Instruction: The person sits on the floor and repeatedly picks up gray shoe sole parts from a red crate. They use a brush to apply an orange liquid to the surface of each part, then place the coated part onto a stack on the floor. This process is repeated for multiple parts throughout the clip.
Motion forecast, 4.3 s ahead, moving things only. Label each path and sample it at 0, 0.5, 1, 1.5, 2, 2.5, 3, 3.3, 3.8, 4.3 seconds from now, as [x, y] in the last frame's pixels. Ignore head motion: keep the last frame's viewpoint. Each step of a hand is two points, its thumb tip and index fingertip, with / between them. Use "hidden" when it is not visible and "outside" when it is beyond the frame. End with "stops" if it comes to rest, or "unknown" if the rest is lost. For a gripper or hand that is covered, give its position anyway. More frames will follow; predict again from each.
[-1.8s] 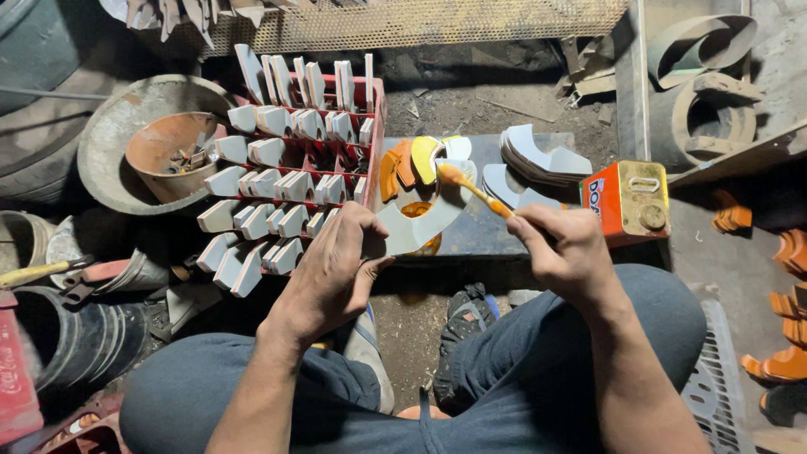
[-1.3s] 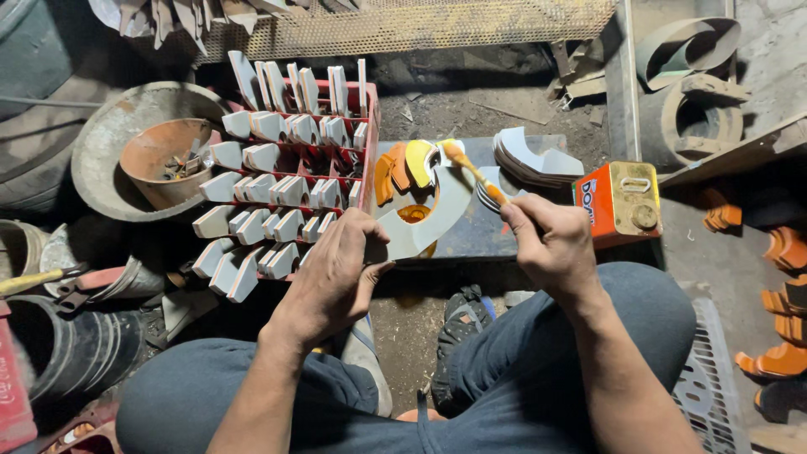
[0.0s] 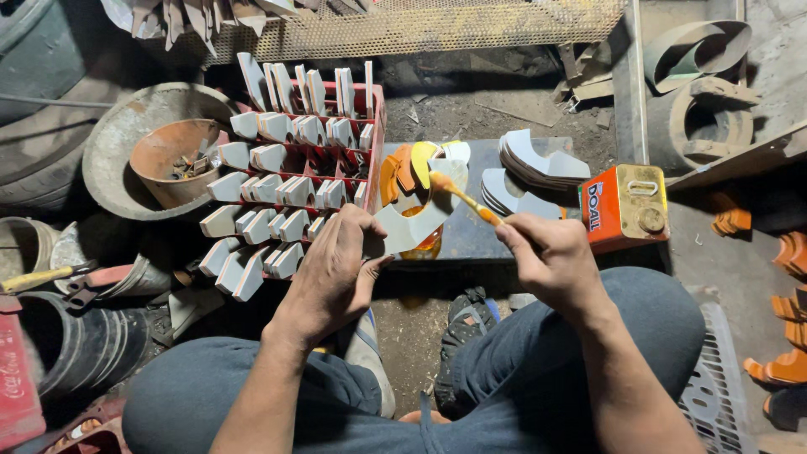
orange glue-coated toothbrush: [475, 206] [500, 171] [501, 173] [486, 192] [568, 155] [548, 155] [533, 162] [531, 165] [531, 167] [524, 174]
gray curved flat part: [430, 218] [442, 219] [425, 204] [427, 204] [270, 115] [248, 123] hidden hidden hidden hidden
left hand: [375, 261]/[372, 229] [380, 265]/[379, 234] [373, 255]/[365, 222] [373, 256]/[366, 223] [253, 145]/[234, 140] [263, 130]/[243, 139] [278, 133]/[261, 134] [285, 150]/[268, 151] [288, 155]/[274, 151] [284, 157]/[282, 153]
right hand: [504, 230]/[503, 227] [523, 207]/[519, 208] [522, 211]/[519, 212] [519, 214]/[519, 214] [579, 180]/[584, 190] [567, 184]/[570, 185] [553, 188]/[557, 185] [552, 192]/[557, 189] [551, 194]/[554, 191] [544, 198]/[547, 193]

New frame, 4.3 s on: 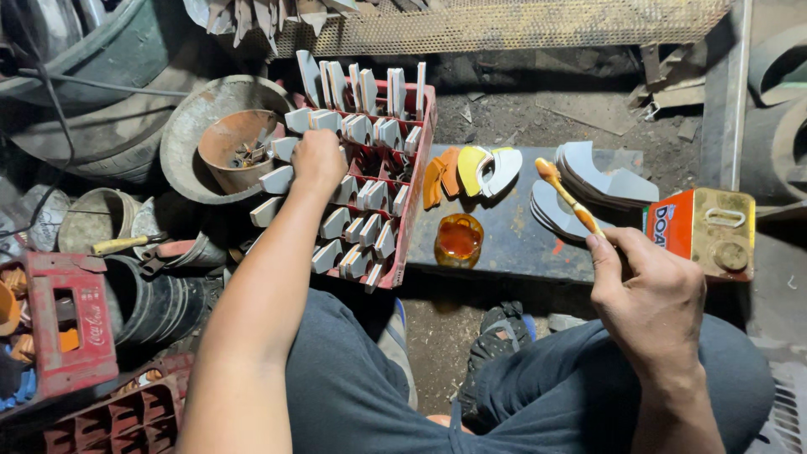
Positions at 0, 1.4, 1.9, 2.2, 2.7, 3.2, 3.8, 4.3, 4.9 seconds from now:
orange glue-coated toothbrush: [575, 206] [773, 186] [758, 188] [621, 205] [476, 252] [466, 253] [473, 261] [479, 247] [510, 212]
gray curved flat part: [552, 211] [562, 213] [549, 220] [477, 230] [397, 238] [388, 234] [379, 239] [352, 245] [337, 252]
left hand: [333, 156]/[331, 152] [583, 211]/[526, 227] [551, 216]/[537, 213] [462, 235]/[476, 210] [376, 234]/[427, 242] [378, 239]/[414, 233] [367, 250]/[406, 242] [344, 260]/[391, 246] [339, 268]/[383, 250]
right hand: [594, 235]/[599, 229] [779, 242]/[766, 248] [769, 239]/[759, 242] [647, 242]/[647, 241] [486, 275]/[494, 271] [478, 273]/[483, 274] [483, 277]/[488, 273] [487, 271]/[493, 273] [524, 261]/[528, 272]

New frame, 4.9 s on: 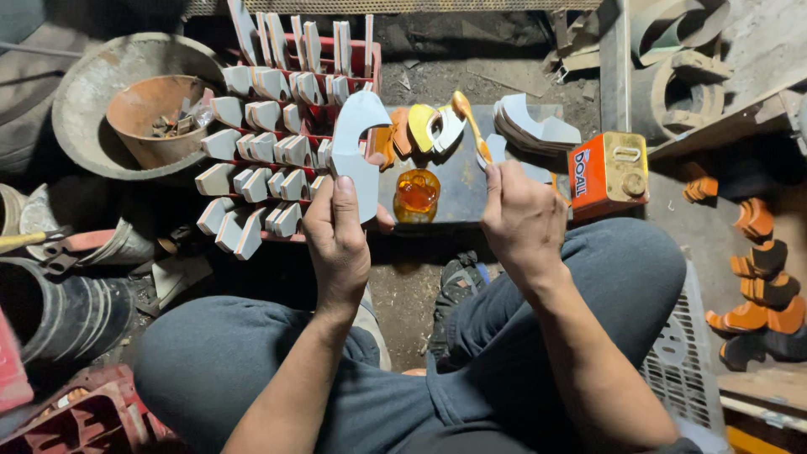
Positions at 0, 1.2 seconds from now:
orange glue-coated toothbrush: [478, 135] [623, 110]
gray curved flat part: [347, 149] [474, 222]
left hand: [339, 179]/[375, 165] [469, 235]/[483, 246]
right hand: [494, 178]/[496, 189] [640, 148]/[612, 168]

